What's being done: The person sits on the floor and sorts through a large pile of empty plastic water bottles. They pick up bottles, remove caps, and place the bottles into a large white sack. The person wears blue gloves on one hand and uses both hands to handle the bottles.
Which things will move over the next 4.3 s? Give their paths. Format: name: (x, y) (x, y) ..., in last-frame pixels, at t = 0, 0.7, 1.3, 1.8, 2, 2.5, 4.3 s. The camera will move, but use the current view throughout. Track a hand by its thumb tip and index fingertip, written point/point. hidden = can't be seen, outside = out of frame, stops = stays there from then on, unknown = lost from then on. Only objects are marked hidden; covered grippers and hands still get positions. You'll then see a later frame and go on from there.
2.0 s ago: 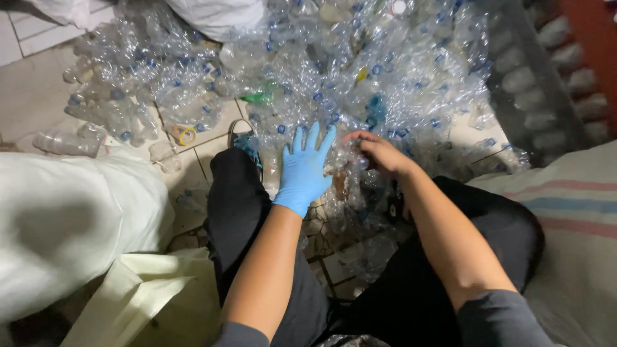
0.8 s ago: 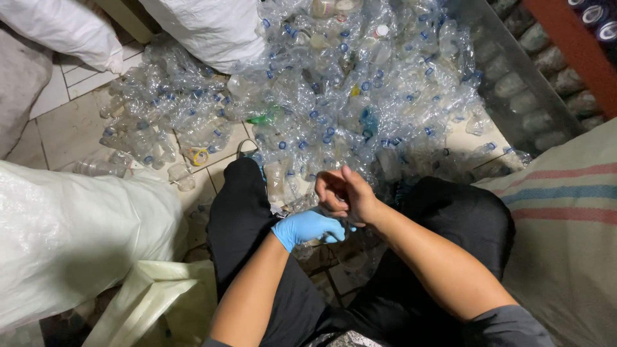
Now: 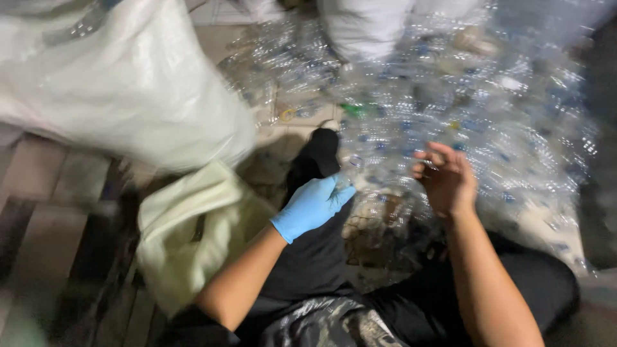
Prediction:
small clear plastic container: (342, 183) (182, 234) hidden hidden hidden hidden hidden
clear plastic bottle with blue neck: hidden hidden hidden hidden hidden (377, 221) (421, 194)
left hand: (350, 191)/(339, 197) (195, 235)/(181, 229) (319, 198)/(321, 193) (412, 142)/(413, 138) (414, 138)/(416, 133) (394, 135)/(395, 129) (406, 214)/(398, 209)
right hand: (465, 152)/(434, 144) (423, 172)/(413, 170) (415, 182)/(413, 183) (382, 242)/(389, 243) (373, 248)/(388, 257) (387, 232)/(391, 231) (438, 199)/(425, 182)

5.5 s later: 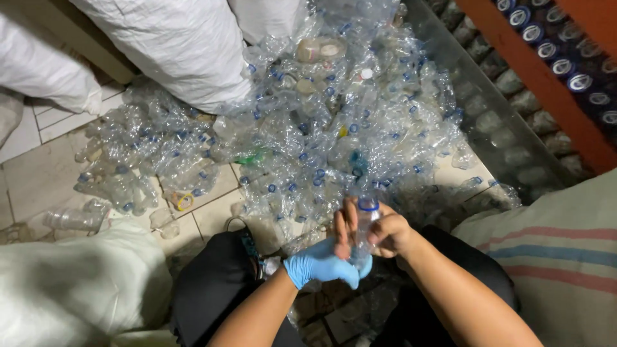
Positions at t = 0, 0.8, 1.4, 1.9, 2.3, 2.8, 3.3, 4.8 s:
clear plastic bottle with blue neck: (363, 233) (312, 211) outside outside outside outside outside hidden
left hand: (364, 286)/(362, 273) (290, 270)/(277, 251) outside outside unknown
right hand: (376, 242)/(358, 227) (380, 193)/(352, 175) (368, 166)/(354, 157) (364, 182)/(350, 178) (360, 187)/(348, 182) (375, 176)/(367, 172) (357, 200)/(352, 201) (336, 201)/(340, 186)

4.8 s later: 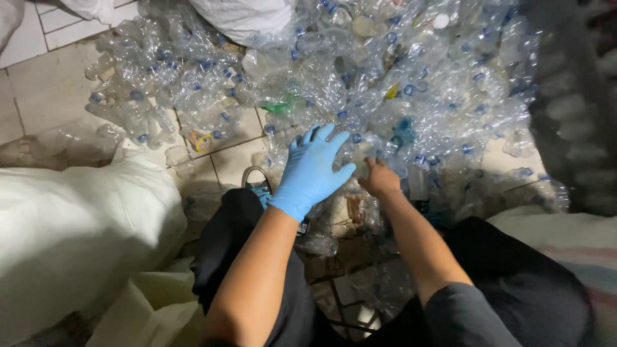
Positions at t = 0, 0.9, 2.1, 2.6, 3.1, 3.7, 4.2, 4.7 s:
crumpled clear bottle with blue neck: hidden (396, 164) (381, 164) (380, 169) (379, 180) (381, 218) (382, 170) (376, 174)
left hand: (352, 168)/(348, 136) (394, 189)/(385, 180) (387, 182)/(367, 181) (385, 188)/(368, 174) (381, 183)/(359, 194) (384, 192)/(383, 230) (392, 192)/(373, 186) (394, 199)/(373, 182)
right hand: (362, 181)/(368, 164) (467, 159)/(435, 143) (389, 162)/(394, 151) (378, 164)/(388, 158) (383, 167)/(385, 161) (426, 211)/(389, 162) (393, 162)/(392, 145) (394, 166)/(385, 136)

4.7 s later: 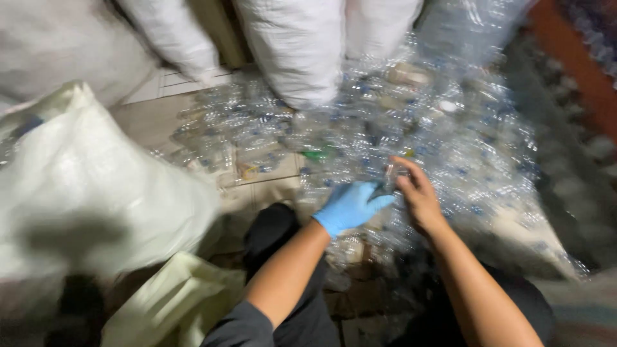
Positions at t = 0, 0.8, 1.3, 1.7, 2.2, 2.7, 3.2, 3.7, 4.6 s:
crumpled clear bottle with blue neck: (384, 185) (8, 141) (9, 151) (22, 156) hidden hidden hidden hidden hidden
clear plastic bottle with blue top: hidden hidden hidden hidden hidden hidden hidden (384, 207) (402, 172)
left hand: (394, 197)/(382, 192) (0, 152)/outside (11, 160)/outside (13, 159)/outside (85, 118)/(51, 87) (361, 167)/(362, 147) (384, 184)/(386, 166) (374, 202)/(384, 176) (408, 209)/(402, 203)
right hand: (398, 180)/(393, 162) (408, 189)/(405, 179) unknown

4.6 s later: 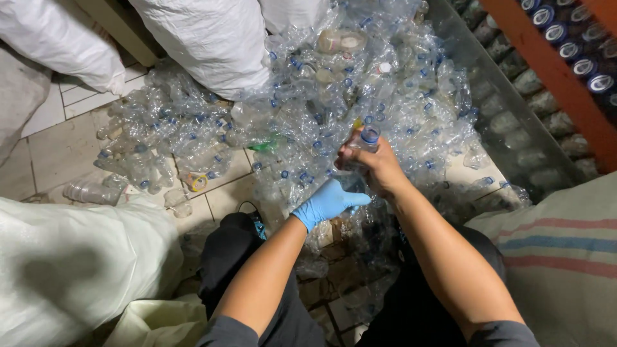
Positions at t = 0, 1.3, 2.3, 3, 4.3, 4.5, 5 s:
clear plastic bottle with blue top: (357, 160) (362, 150) (359, 149) (9, 134) hidden hidden hidden
left hand: (370, 197)/(363, 191) (359, 174)/(348, 147) (349, 161)/(345, 175) (13, 156)/outside outside (27, 124)/outside (305, 146)/(297, 132)
right hand: (346, 152)/(352, 137) (362, 138)/(358, 127) (370, 151)/(359, 123) (385, 159)/(382, 135) (358, 162)/(351, 150) (345, 160)/(340, 148) (344, 185)/(347, 173)

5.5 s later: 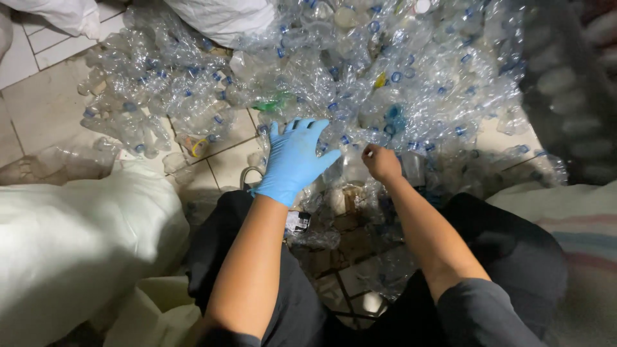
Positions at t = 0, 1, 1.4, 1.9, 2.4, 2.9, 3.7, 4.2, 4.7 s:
small stained clear plastic container: hidden (350, 135) (359, 143) (358, 143) (368, 162) (358, 163) (339, 173) outside outside
left hand: (337, 152)/(327, 122) (358, 137)/(336, 133) (365, 138)/(355, 116) (360, 152)/(361, 139) (356, 164)/(376, 164) (337, 162)/(364, 153) (320, 173)/(318, 162) outside outside
right hand: (365, 158)/(366, 155) (353, 183)/(364, 134) (354, 165)/(373, 123) (367, 141)/(372, 133) (379, 159)/(352, 139) (361, 165)/(356, 153) (361, 194)/(372, 157) (370, 192)/(363, 169) (376, 197)/(364, 180)

